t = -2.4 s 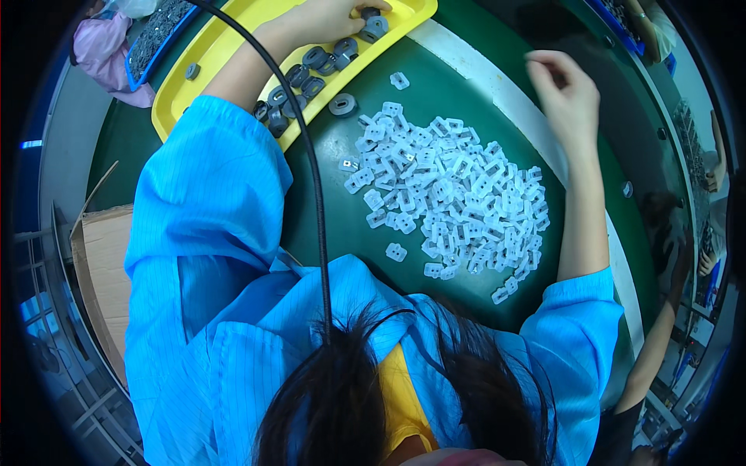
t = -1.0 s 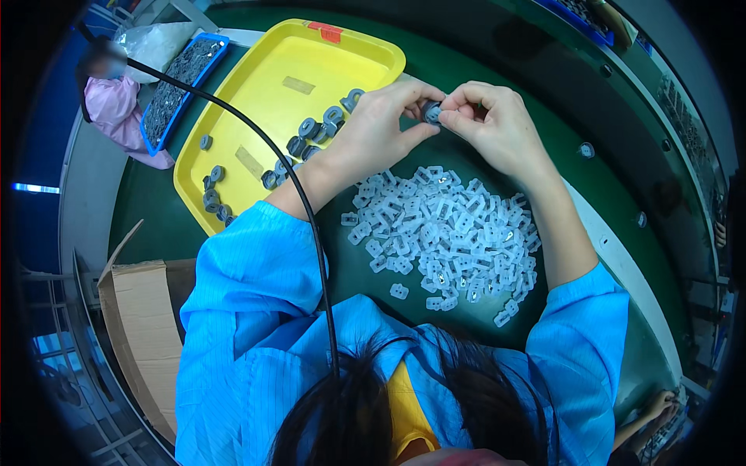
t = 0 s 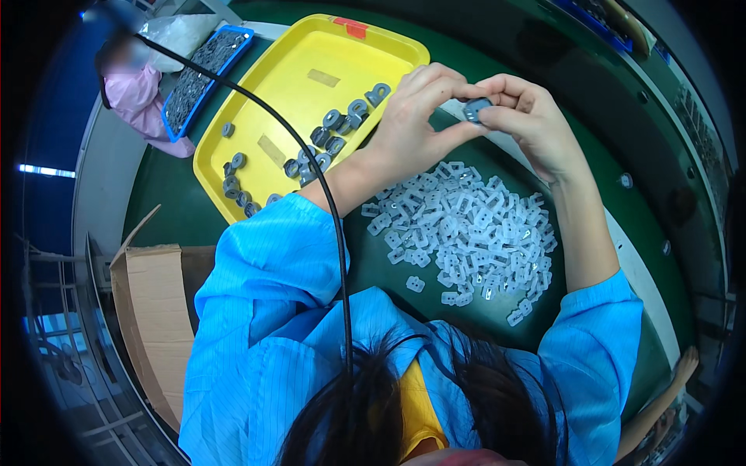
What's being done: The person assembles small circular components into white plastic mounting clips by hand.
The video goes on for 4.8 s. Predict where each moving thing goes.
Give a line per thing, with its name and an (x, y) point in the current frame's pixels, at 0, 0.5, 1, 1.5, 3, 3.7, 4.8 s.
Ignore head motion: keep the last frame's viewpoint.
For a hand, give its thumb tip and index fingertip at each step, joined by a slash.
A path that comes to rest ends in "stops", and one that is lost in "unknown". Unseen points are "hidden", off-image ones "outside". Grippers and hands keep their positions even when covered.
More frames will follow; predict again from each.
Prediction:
gray round housing: (477, 110) (540, 97) (625, 204) stops
gray round housing: hidden hidden (385, 76) (451, 101) (472, 110) stops
gray round housing: hidden hidden hidden (437, 104) (453, 109) (446, 116) (442, 119)
white plastic clip: hidden hidden (444, 172) (467, 99) hidden (470, 119) (473, 115)
left hand: (476, 131)/(479, 100) (387, 89)/(374, 81) (402, 81)/(387, 85) (456, 114)/(456, 79) (461, 121)/(464, 91) (462, 129)/(468, 106) (467, 128)/(467, 101)
right hand: (481, 117)/(471, 101) (538, 95)/(543, 85) (456, 179)/(446, 167) (478, 104)/(476, 106) (469, 105)/(466, 99) (475, 123)/(472, 114) (488, 112)/(476, 103)

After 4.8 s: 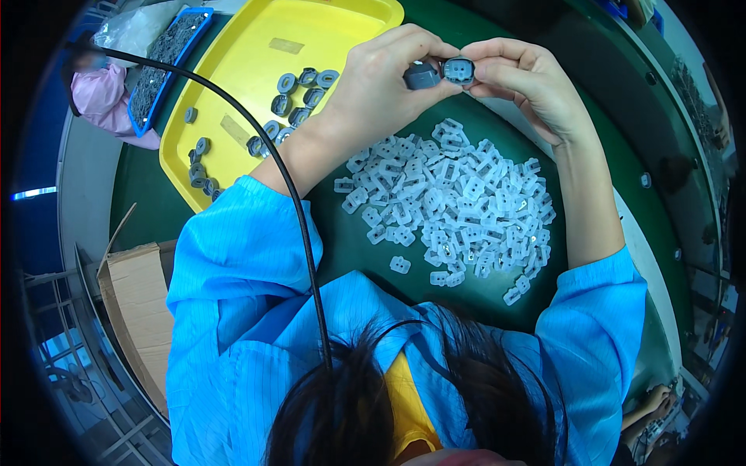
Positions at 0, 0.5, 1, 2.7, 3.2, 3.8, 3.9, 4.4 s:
gray round housing: (458, 71) (452, 79) (455, 72) (650, 222) stops
gray round housing: (421, 77) (419, 86) (415, 81) (426, 68) (443, 69) (453, 73) (449, 75) (448, 94)
left hand: (451, 86)/(451, 55) (462, 95)/(450, 65) (460, 92)/(448, 61) (426, 59)/(440, 52) (439, 80)/(454, 52) (442, 84)/(466, 25) (442, 84)/(466, 25) (454, 92)/(492, 43)
right hand: (476, 68)/(461, 57) (463, 68)/(457, 62) (467, 64)/(456, 47) (461, 119)/(479, 121) (458, 72)/(459, 76) (449, 65)/(448, 70) (447, 69)/(447, 71) (456, 77)/(453, 72)

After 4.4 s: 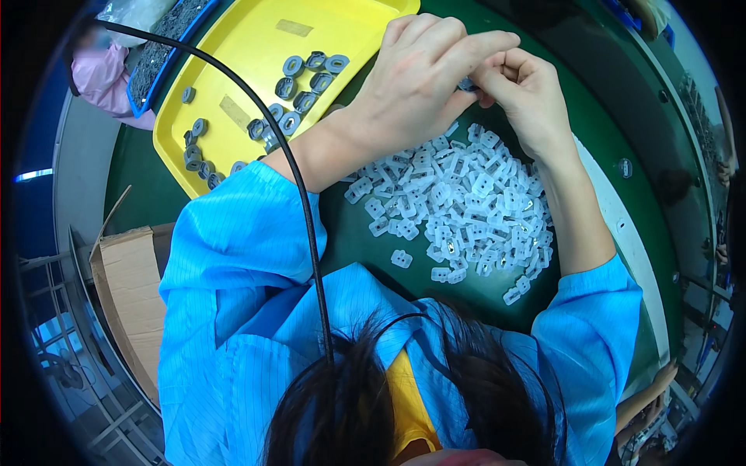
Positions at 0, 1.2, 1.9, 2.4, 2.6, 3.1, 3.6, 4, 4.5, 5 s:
gray round housing: (466, 84) (503, 60) (622, 153) stops
gray round housing: hidden hidden (352, 12) (472, 57) (476, 63) (485, 87) (490, 76) (514, 62) (610, 151) (610, 151)
gray round housing: hidden hidden hidden (439, 69) (439, 78) (445, 71) (464, 73) (467, 63) (443, 42) (476, 81)
gray round housing: hidden hidden hidden (448, 80) (458, 89) (457, 97) (444, 82) (437, 73) (421, 56) (441, 73)
white plastic clip: hidden hidden (475, 130) (494, 63) hidden hidden hidden hidden hidden hidden
white plastic clip: hidden hidden (445, 125) (445, 125) (445, 125) (445, 125) (445, 125) (445, 125) (445, 125) (482, 74)
left hand: (465, 85)/(510, 39) (428, 72)/(461, 37) (353, 24)/(351, 10) (449, 38)/(473, 55) (460, 48)/(480, 64) (477, 73)/(480, 74) (470, 56)/(477, 61) (460, 46)/(472, 55) (441, 34)/(451, 28) (471, 99)/(473, 64)
right hand: (469, 70)/(465, 65) (508, 67)/(505, 55) (479, 131)/(486, 118) (504, 66)/(489, 56) (488, 69)/(489, 66) (486, 82)/(484, 67) (495, 85)/(498, 68) (513, 63)/(511, 49) (466, 125)/(453, 113) (488, 81)/(488, 74)

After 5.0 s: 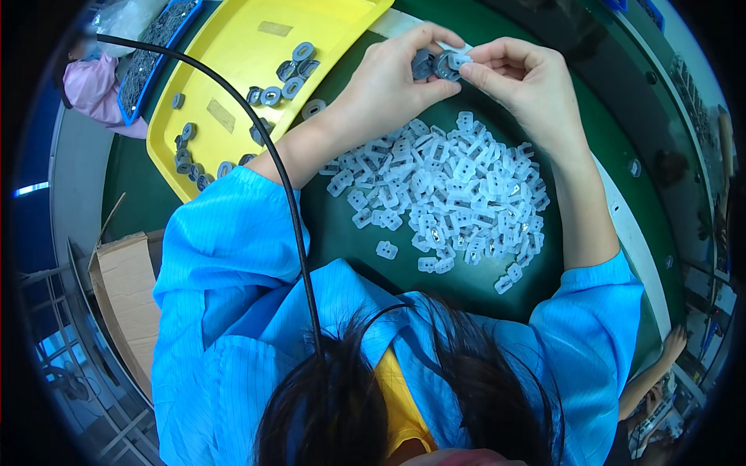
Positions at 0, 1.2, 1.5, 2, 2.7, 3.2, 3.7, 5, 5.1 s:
gray round housing: (449, 65) (456, 68) (476, 58) (566, 66) (640, 163) stops
gray round housing: (422, 64) (428, 63) (426, 59) (411, 53) (417, 50) (445, 71) (459, 80) (561, 65) (561, 65)
gray round housing: hidden hidden hidden hidden hidden hidden hidden (319, 18) (380, 12)
white plastic clip: hidden hidden hidden hidden (438, 107) (447, 74) (456, 81) hidden hidden
left hand: (454, 87)/(453, 53) (459, 90)/(464, 61) (455, 79)/(461, 52) (424, 63)/(435, 51) (431, 66)/(426, 37) (457, 87)/(451, 56) (459, 99)/(462, 60) (346, 22)/(332, 12) (393, 25)/(392, 18)
right hand: (468, 68)/(469, 62) (464, 76)/(463, 59) (479, 62)/(482, 49) (562, 56)/(570, 50) (448, 108)/(458, 100) (453, 77)/(458, 77) (468, 76)/(460, 73) (475, 129)/(484, 122) (473, 119)/(480, 114)

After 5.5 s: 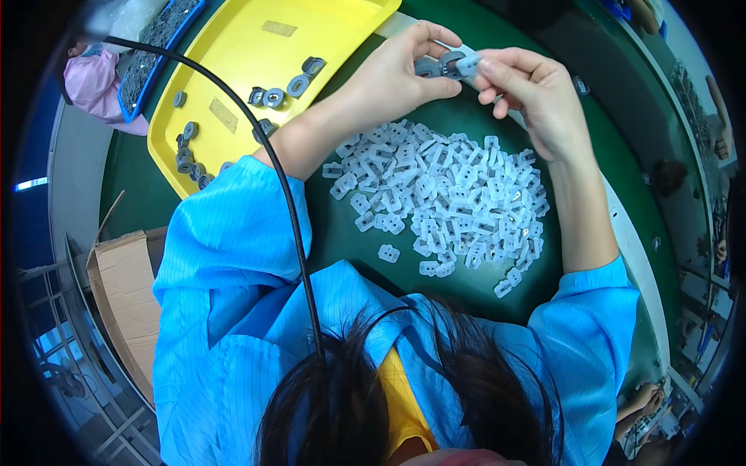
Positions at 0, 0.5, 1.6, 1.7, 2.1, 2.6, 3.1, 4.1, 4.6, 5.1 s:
gray round housing: (455, 64) (455, 65) (482, 70) (505, 59) (547, 84) (594, 121) (630, 158) stops
gray round housing: (427, 68) (410, 81) (469, 77) (472, 78) (462, 80) (477, 99) (476, 90) (477, 106) (532, 88) (605, 161)
white plastic clip: hidden hidden hidden hidden hidden (511, 105) (470, 84) (476, 93) hidden hidden
pile of white plastic clips: (445, 193) (445, 193) (445, 193) (445, 193) (445, 193) (445, 193) (445, 193) (445, 193) (445, 193) (461, 183)
left hand: (459, 87)/(458, 49) (470, 85)/(454, 49) (445, 43)/(464, 53) (451, 48)/(467, 55) (450, 68)/(463, 62) (470, 118)/(480, 82) (474, 104)/(471, 73) (479, 112)/(485, 81) (409, 171)/(405, 122) (428, 90)/(391, 51)
right hand: (484, 64)/(472, 59) (467, 70)/(468, 67) (481, 72)/(484, 61) (507, 60)/(505, 51) (555, 102)/(551, 92) (511, 123)/(511, 116) (479, 94)/(486, 94) (487, 91)/(480, 78) (526, 76)/(523, 60) (546, 80)/(551, 61)

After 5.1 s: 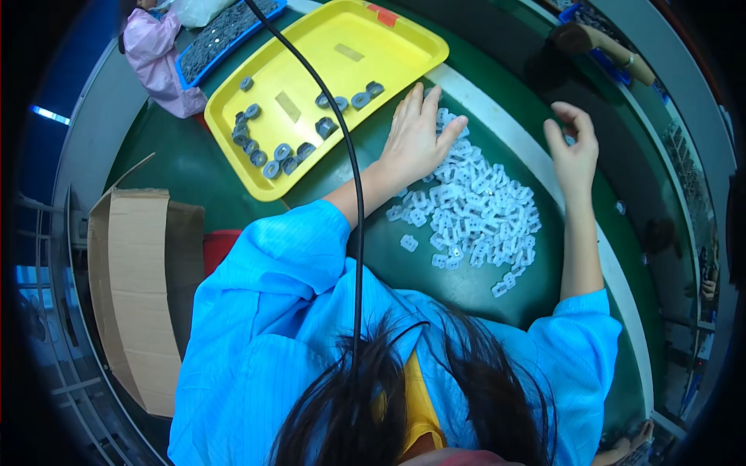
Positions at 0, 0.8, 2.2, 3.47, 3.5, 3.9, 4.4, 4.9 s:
gray round housing: (374, 123) (374, 123) (374, 123) (477, 91) (477, 91) (482, 96) (481, 100) (491, 107)
pile of white plastic clips: (472, 203) (471, 173) (471, 188) stops
bunch of gray round housings: (247, 137) (247, 137) (364, 68) stops
left hand: (457, 124)/(433, 91) (297, 88)/(310, 61) (363, 29)/(364, 31) (479, 108)/(485, 87) (478, 108)/(485, 86) (482, 110)/(486, 84) (486, 115)/(486, 91) (487, 118)/(498, 96)
right hand: (546, 126)/(551, 112) (413, 182)/(399, 161) (485, 110)/(488, 108) (506, 105)/(509, 101) (500, 107)/(504, 104) (502, 94)/(495, 92) (488, 103)/(494, 101) (494, 102)/(489, 103)

